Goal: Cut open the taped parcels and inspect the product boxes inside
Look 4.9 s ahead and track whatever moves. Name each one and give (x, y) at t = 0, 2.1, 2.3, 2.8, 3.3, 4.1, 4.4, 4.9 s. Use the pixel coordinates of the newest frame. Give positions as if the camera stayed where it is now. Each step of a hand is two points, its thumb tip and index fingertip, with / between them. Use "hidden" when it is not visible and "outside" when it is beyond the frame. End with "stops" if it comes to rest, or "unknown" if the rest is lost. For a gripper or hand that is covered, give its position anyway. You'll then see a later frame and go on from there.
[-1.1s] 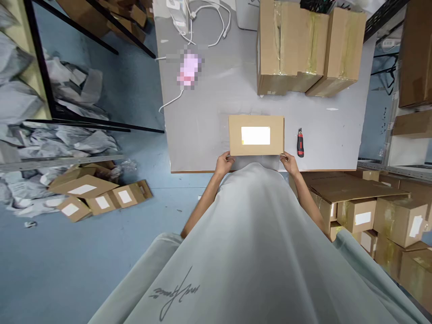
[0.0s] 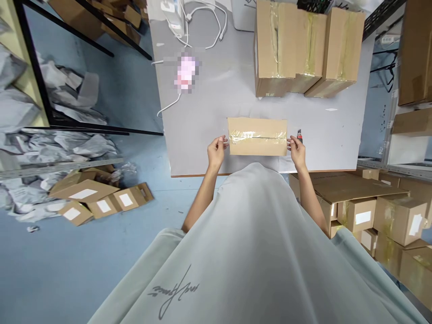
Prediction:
small taped cardboard parcel: (257, 137) (267, 138) (272, 135) (259, 142) (275, 140) (256, 143) (257, 143) (272, 143)
left hand: (224, 137)/(227, 137) (242, 140)/(242, 147) (249, 143)/(246, 143) (248, 155)/(241, 151) (250, 138)/(253, 143) (229, 147)/(227, 142) (230, 143)/(230, 144) (250, 142)/(250, 143)
right hand: (288, 140)/(286, 136) (289, 148)/(290, 141) (269, 153)/(276, 136) (272, 150)/(279, 136) (296, 146)/(296, 131) (278, 149)/(273, 149) unknown

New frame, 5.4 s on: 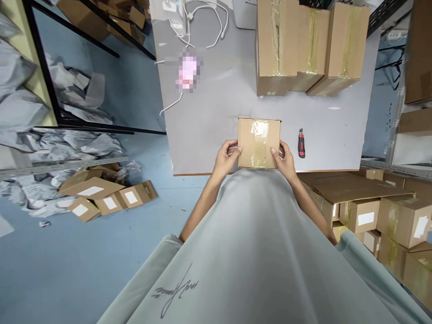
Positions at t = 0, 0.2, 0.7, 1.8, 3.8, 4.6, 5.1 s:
small taped cardboard parcel: (259, 143) (261, 144) (280, 143) (262, 134) (265, 142) stops
red and black utility knife: (302, 144) (302, 144) (302, 144) (302, 144) (302, 144) (333, 134) (118, 160)
large taped cardboard parcel: (277, 47) (277, 47) (277, 47) (277, 47) (314, 51) (310, 48) (310, 48)
taped cardboard parcel: (313, 48) (313, 48) (313, 48) (313, 48) (352, 53) (349, 48) (349, 48)
taped cardboard parcel: (345, 49) (345, 49) (345, 49) (345, 49) (387, 56) (379, 52) (379, 52)
left hand: (241, 146)/(239, 143) (236, 139)/(240, 143) (255, 138)/(255, 141) (234, 132)/(232, 131) (304, 78)/(293, 72) (251, 149)/(239, 131) (247, 153)/(243, 133)
right hand: (272, 149)/(275, 135) (277, 149)/(279, 136) (299, 147)/(304, 133) (291, 133)/(288, 133) (352, 91)/(357, 95) (301, 138)/(301, 134) (253, 145)/(258, 145)

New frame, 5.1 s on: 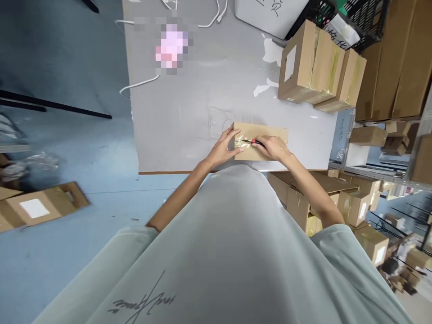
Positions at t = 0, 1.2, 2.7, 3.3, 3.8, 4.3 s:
small taped cardboard parcel: (260, 141) (260, 143) (261, 141) (259, 144) (238, 146) (273, 146)
red and black utility knife: (257, 142) (264, 144) (271, 147) (314, 151) (279, 152) (304, 140)
left hand: (245, 151)/(240, 131) (244, 150)/(239, 131) (243, 149)/(238, 130) (240, 147)/(233, 130) (205, 141)/(200, 128) (251, 141)/(247, 132)
right hand: (252, 143)/(254, 143) (249, 145)/(246, 144) (264, 144)/(259, 145) (301, 150)/(298, 150) (268, 145)/(268, 149) (293, 139)/(294, 143)

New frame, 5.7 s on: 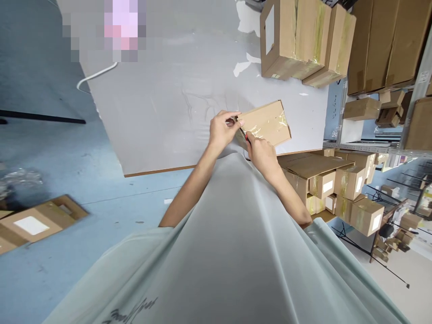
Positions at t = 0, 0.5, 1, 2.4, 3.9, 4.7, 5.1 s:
small taped cardboard parcel: (264, 127) (267, 128) (262, 127) (261, 124) (262, 130) (234, 128) (249, 124)
red and black utility knife: (248, 140) (257, 155) (291, 137) (285, 128) (288, 150) (270, 125) (283, 122)
left hand: (245, 120)/(242, 115) (245, 121)/(243, 116) (244, 109)/(241, 103) (284, 133)/(283, 124) (280, 134)/(277, 126) (201, 129)/(191, 120) (220, 125)/(218, 118)
right hand: (250, 143)/(247, 135) (261, 157)/(256, 155) (289, 137)/(286, 129) (285, 129)/(283, 121) (291, 155)/(287, 151) (266, 126)/(263, 128) (281, 122)/(278, 120)

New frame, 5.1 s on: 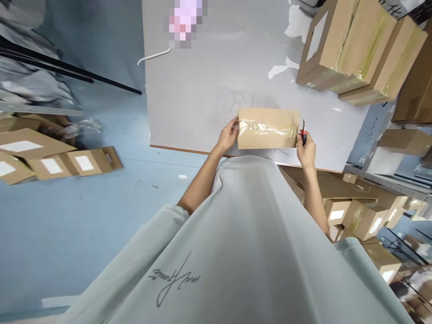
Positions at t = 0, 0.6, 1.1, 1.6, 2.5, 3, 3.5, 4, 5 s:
small taped cardboard parcel: (268, 129) (266, 126) (265, 127) (268, 128) (279, 133) stops
red and black utility knife: (304, 135) (258, 130) (256, 127) (269, 128) (322, 146) (294, 140) (271, 133) (287, 136) (278, 131)
left hand: (240, 123)/(241, 116) (247, 136)/(247, 116) (243, 133)/(247, 120) (245, 133)/(245, 120) (254, 134)/(253, 122) (254, 134)/(256, 122) stops
right hand: (302, 135)/(299, 131) (255, 132)/(258, 130) (253, 129)/(255, 126) (247, 131)/(248, 129) (310, 143)/(309, 143) (291, 141)/(290, 140) (267, 132)/(267, 131) (278, 133)/(273, 135) (259, 130)/(259, 129)

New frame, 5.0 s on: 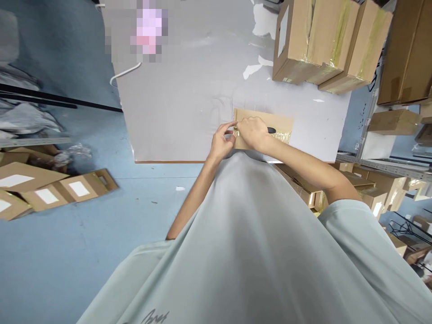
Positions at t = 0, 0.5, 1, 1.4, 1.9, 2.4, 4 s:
small taped cardboard parcel: (263, 130) (267, 134) (267, 134) (267, 133) (267, 133) (268, 133) (251, 130)
red and black utility knife: (258, 130) (261, 133) (275, 140) (266, 134) (264, 134) (274, 139) (285, 127)
left hand: (236, 136)/(236, 122) (238, 137)/(242, 125) (240, 136)/(241, 124) (240, 136)/(241, 124) (241, 134)/(242, 124) (241, 135)/(243, 125) (224, 126)/(225, 120)
right hand: (237, 131)/(239, 130) (245, 134)/(243, 135) (258, 139)/(257, 137) (255, 132)/(253, 132) (250, 134)/(250, 133) (259, 140)/(259, 137) (274, 128)/(276, 129)

